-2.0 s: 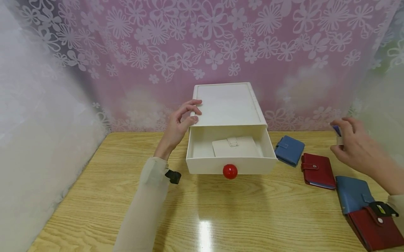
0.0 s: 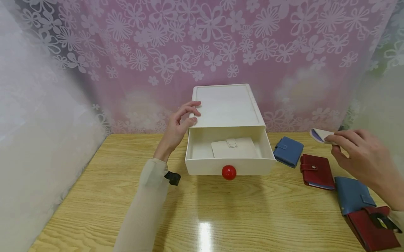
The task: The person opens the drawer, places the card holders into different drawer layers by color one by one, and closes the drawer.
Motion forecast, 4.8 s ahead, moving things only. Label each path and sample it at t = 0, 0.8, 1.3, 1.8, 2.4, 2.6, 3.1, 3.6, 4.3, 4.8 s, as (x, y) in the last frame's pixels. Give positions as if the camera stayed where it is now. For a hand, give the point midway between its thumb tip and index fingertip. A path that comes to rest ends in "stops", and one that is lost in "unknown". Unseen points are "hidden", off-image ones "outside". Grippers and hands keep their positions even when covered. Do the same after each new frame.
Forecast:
cream card holder: (323, 137) (316, 132) (313, 131) (307, 132) (299, 135) (295, 136) (287, 139) (278, 141) (261, 144) (251, 144)
right hand: (334, 144) (329, 142) (327, 142) (323, 144) (319, 146) (315, 149) (305, 152) (298, 154) (278, 159) (269, 156)

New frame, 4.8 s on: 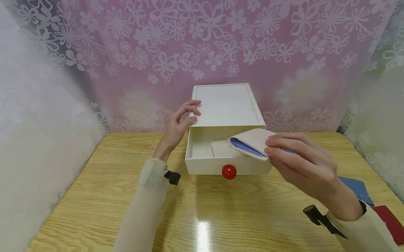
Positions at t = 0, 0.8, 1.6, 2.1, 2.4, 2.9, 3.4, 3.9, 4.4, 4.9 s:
cream card holder: (252, 143) (242, 138) (234, 144) (232, 144) stops
right hand: (271, 155) (258, 149) (250, 147) (250, 146) (251, 147) (249, 153) (245, 165) (239, 176) (233, 174) (234, 171)

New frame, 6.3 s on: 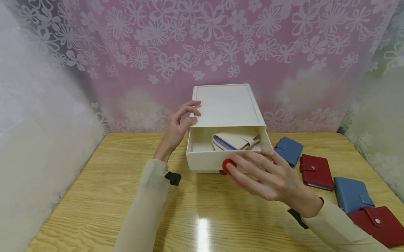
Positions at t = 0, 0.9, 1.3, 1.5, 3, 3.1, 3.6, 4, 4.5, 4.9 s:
white drawer with red knob: (229, 153) (226, 154) (226, 151) (226, 150) (227, 146) (227, 145) (227, 143) (227, 142) stops
right hand: (235, 168) (230, 170) (230, 168) (231, 166) (231, 159) (231, 159) (230, 155) (229, 152) (229, 151) (229, 148)

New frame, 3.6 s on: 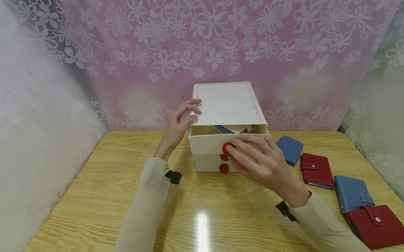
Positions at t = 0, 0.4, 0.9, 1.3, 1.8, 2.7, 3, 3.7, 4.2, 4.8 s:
right hand: (232, 153) (231, 150) (231, 148) (231, 146) (231, 143) (231, 141) (232, 148) (228, 162) (227, 158) (227, 162)

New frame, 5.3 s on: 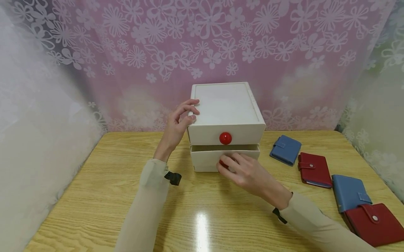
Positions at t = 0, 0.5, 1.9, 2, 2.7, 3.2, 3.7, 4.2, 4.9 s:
white drawer with red knob: (224, 157) (225, 159) (226, 165) stops
right hand: (225, 165) (226, 170) (227, 179) (227, 180) (228, 185) (242, 188) (263, 187) (283, 180) (316, 181)

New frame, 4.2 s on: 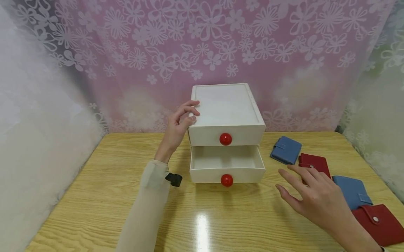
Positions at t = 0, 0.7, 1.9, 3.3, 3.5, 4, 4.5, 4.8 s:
dark red card holder: (379, 224) (379, 224) (366, 224) (362, 191) (355, 189) (356, 192) (362, 192) (362, 185)
right hand: (283, 180) (316, 182) (345, 204) (368, 185) (363, 186) (362, 184) (373, 187) (374, 183)

